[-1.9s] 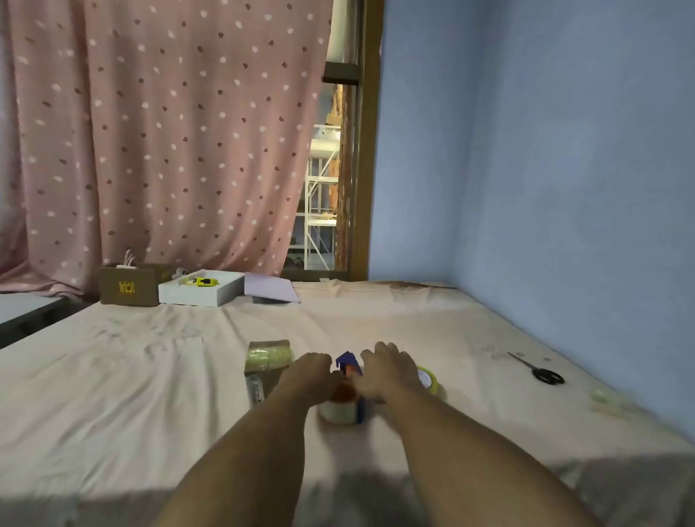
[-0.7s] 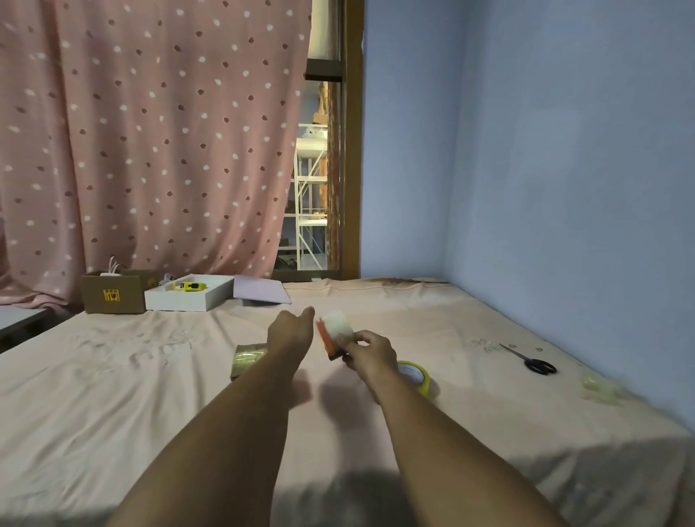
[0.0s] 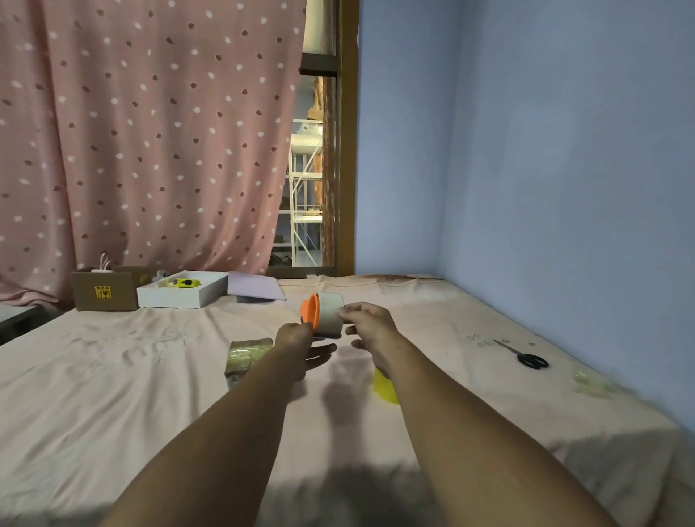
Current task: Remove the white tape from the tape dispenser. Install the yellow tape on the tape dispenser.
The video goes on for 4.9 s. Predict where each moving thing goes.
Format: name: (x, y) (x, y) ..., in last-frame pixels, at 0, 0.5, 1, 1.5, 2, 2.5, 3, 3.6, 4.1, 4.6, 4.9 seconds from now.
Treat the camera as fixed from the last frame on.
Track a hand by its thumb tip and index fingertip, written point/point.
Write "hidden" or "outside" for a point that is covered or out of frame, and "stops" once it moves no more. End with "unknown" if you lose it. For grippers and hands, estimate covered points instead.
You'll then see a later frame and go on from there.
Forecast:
orange and blue tape dispenser: (311, 315) (315, 328) (314, 326) (320, 332) (323, 328) (308, 320) (320, 312) (319, 318) (320, 323) (332, 332) (331, 333)
white tape roll: (330, 314) (336, 327) (340, 319) (347, 323) (347, 340) (326, 371) (336, 376) stops
yellow tape roll: (386, 387) (386, 387) (386, 387) (386, 387) (386, 387) (386, 387) (389, 368) (381, 380) (389, 378) (370, 332) (363, 330)
left hand: (311, 334)/(323, 333) (312, 346)/(318, 346) (305, 336)/(308, 333) (315, 359)/(311, 331) (311, 350)/(312, 331) (302, 345)/(299, 324) (313, 340)/(310, 317) (310, 347)/(305, 325) (313, 352)/(309, 329) (323, 361)/(320, 335) (326, 360)/(322, 335)
right hand: (340, 313)/(341, 314) (346, 330)/(343, 326) (351, 314)/(348, 313) (359, 319)/(355, 317) (360, 340)/(356, 338) (325, 373)/(333, 370) (384, 381)/(388, 361) (372, 389)/(372, 370) (370, 359)/(374, 354) (367, 297)/(370, 302) (353, 291)/(358, 297)

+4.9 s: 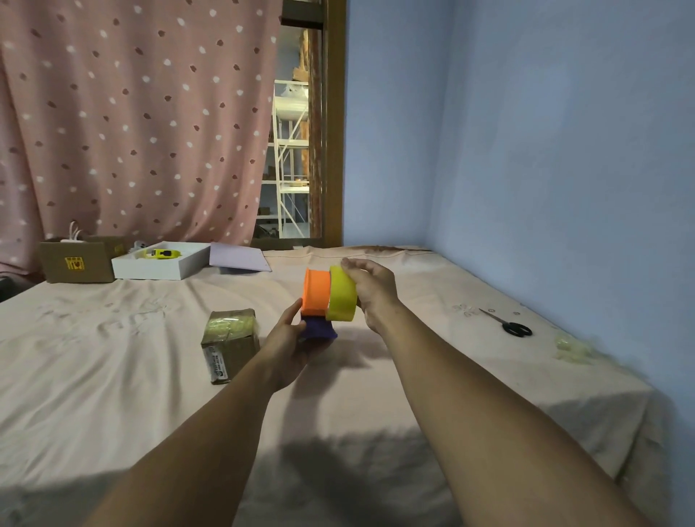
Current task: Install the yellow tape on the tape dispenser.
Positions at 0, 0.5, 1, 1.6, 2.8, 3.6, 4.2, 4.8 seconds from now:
orange and blue tape dispenser: (316, 303) (311, 302) (302, 312) (315, 314) (326, 293) (321, 298) (326, 296) (362, 346)
yellow tape roll: (342, 293) (326, 292) (309, 305) (330, 318) (338, 305) (336, 305) (340, 302) (360, 316)
left hand: (311, 330)/(307, 305) (301, 335)/(303, 303) (293, 343)/(297, 295) (304, 312)/(313, 316) (338, 305)/(330, 317) (334, 305)/(325, 320) (335, 308)/(328, 317) (358, 316)/(361, 323)
right hand: (339, 260)/(343, 266) (330, 253)/(333, 264) (309, 260)/(316, 276) (322, 285)/(329, 297) (342, 277)/(345, 277) (330, 280)/(335, 274) (337, 281)/(345, 280) (366, 296)/(368, 294)

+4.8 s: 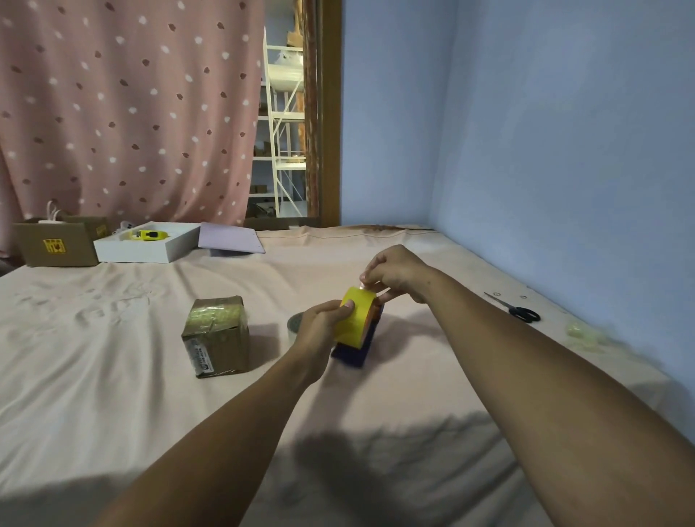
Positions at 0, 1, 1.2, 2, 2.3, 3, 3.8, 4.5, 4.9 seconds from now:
orange and blue tape dispenser: (359, 337) (373, 343) (373, 343) (374, 348) (373, 348) (373, 352) (364, 370) stops
yellow tape roll: (354, 316) (356, 347) (356, 349) (356, 353) (355, 355) (353, 358) (347, 374) stops
left hand: (355, 304)/(358, 312) (349, 311)/(351, 330) (348, 314)/(351, 335) (358, 316)/(354, 335) (358, 319)/(355, 339) (358, 324)/(356, 344) (398, 342)/(384, 353) (392, 342)/(390, 348) (390, 340)/(386, 349)
right hand: (364, 282)/(367, 279) (380, 315)/(389, 316) (367, 320)/(375, 319) (374, 329)/(380, 327) (379, 332)/(382, 327) (394, 331)/(394, 329) (400, 336)/(396, 338) (403, 345)/(399, 346) (399, 339)/(397, 340)

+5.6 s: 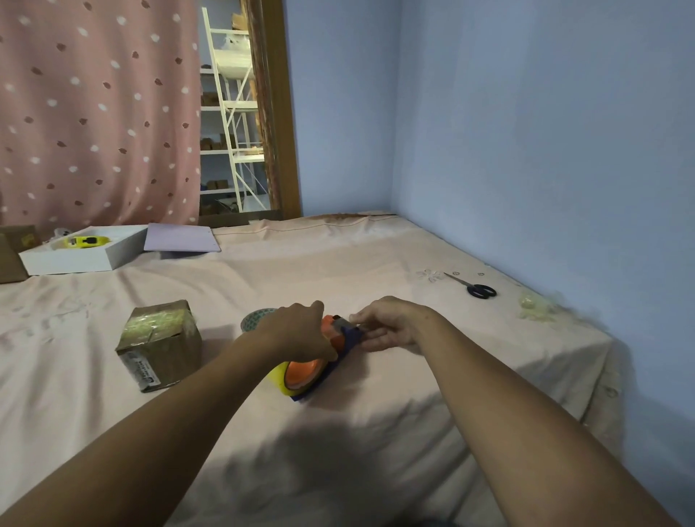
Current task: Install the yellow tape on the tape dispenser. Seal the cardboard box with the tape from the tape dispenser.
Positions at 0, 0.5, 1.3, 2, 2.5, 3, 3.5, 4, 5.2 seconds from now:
orange and blue tape dispenser: (328, 350) (319, 326) (298, 323) (297, 307) (300, 309) (289, 302) (247, 289) (235, 276) (196, 283)
yellow tape roll: (299, 374) (296, 358) (273, 345) (276, 327) (281, 330) (274, 326) (250, 321) (246, 307) (230, 296)
small taped cardboard box: (160, 346) (160, 346) (160, 346) (160, 346) (160, 346) (160, 346) (160, 346) (153, 345) (58, 349)
left hand: (336, 355)/(316, 319) (317, 335)/(299, 320) (294, 346)/(278, 318) (294, 324)/(275, 300) (298, 328)/(278, 304) (292, 314)/(273, 295) (252, 287)/(242, 284) (135, 331)/(133, 332) (132, 316)/(145, 320)
right hand: (349, 323)/(351, 325) (328, 298)/(322, 302) (309, 298)/(303, 280) (299, 260)/(301, 268) (305, 274)/(305, 273) (303, 283)/(290, 287) (252, 318)/(247, 292) (240, 304)/(237, 276) (209, 291)/(188, 268)

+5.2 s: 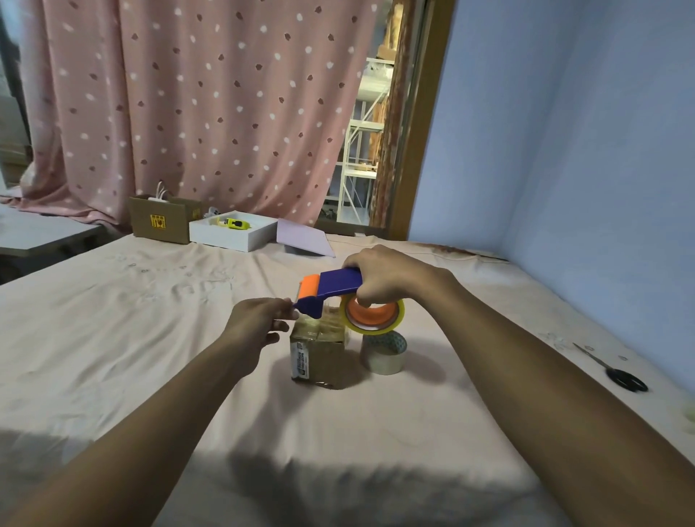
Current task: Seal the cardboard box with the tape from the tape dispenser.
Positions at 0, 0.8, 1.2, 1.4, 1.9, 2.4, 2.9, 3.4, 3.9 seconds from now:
orange and blue tape dispenser: (345, 291) (349, 295) (364, 299) (376, 293) (385, 302) (386, 312) (384, 316) stops
yellow tape roll: (371, 311) (374, 318) (395, 319) (409, 314) (418, 325) (416, 338) (412, 346) stops
small taped cardboard box: (318, 349) (318, 349) (318, 349) (318, 349) (318, 349) (318, 349) (318, 349) (318, 349) (340, 352)
left hand: (287, 305)/(295, 311) (283, 293)/(282, 310) (257, 303)/(254, 319) (264, 309)/(265, 324) (282, 323)/(282, 332) (302, 371)/(296, 364) (301, 344)/(299, 347) (307, 357)/(302, 348) (319, 304)/(329, 307)
right hand: (357, 302)/(340, 275) (363, 309)/(344, 277) (378, 307)/(360, 284) (393, 303)/(370, 277) (407, 310)/(383, 287) (410, 326)/(388, 301) (407, 334)/(386, 305) stops

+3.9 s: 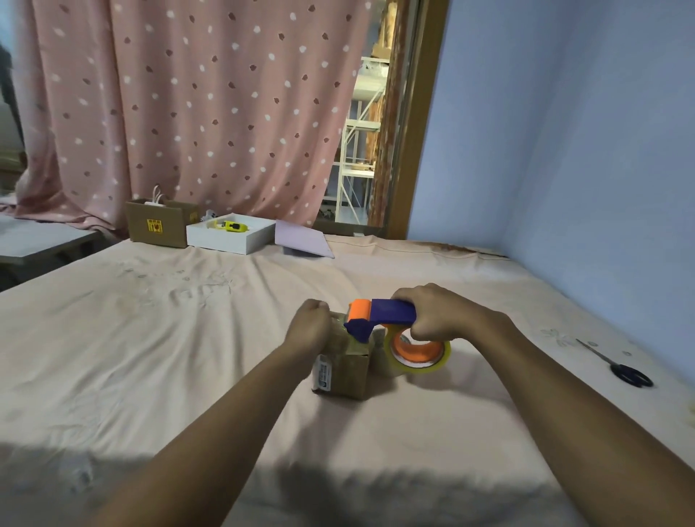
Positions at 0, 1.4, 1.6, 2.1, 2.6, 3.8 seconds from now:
orange and blue tape dispenser: (388, 319) (410, 353) (408, 349) (402, 352) (401, 357) (420, 366)
yellow tape roll: (418, 349) (445, 383) (446, 375) (449, 382) (447, 392) (455, 369)
small taped cardboard box: (342, 358) (376, 358) (389, 364) (380, 367) (378, 364) (385, 379)
left hand: (319, 306)/(329, 309) (327, 308)/(325, 321) (356, 305)/(350, 307) (366, 324)/(356, 324) (368, 331)/(359, 322) (388, 345)/(366, 331)
right hand: (412, 338)/(389, 307) (428, 359)/(419, 340) (424, 351)/(414, 332) (412, 365)/(411, 336) (401, 383)/(410, 346) (424, 367)/(424, 343)

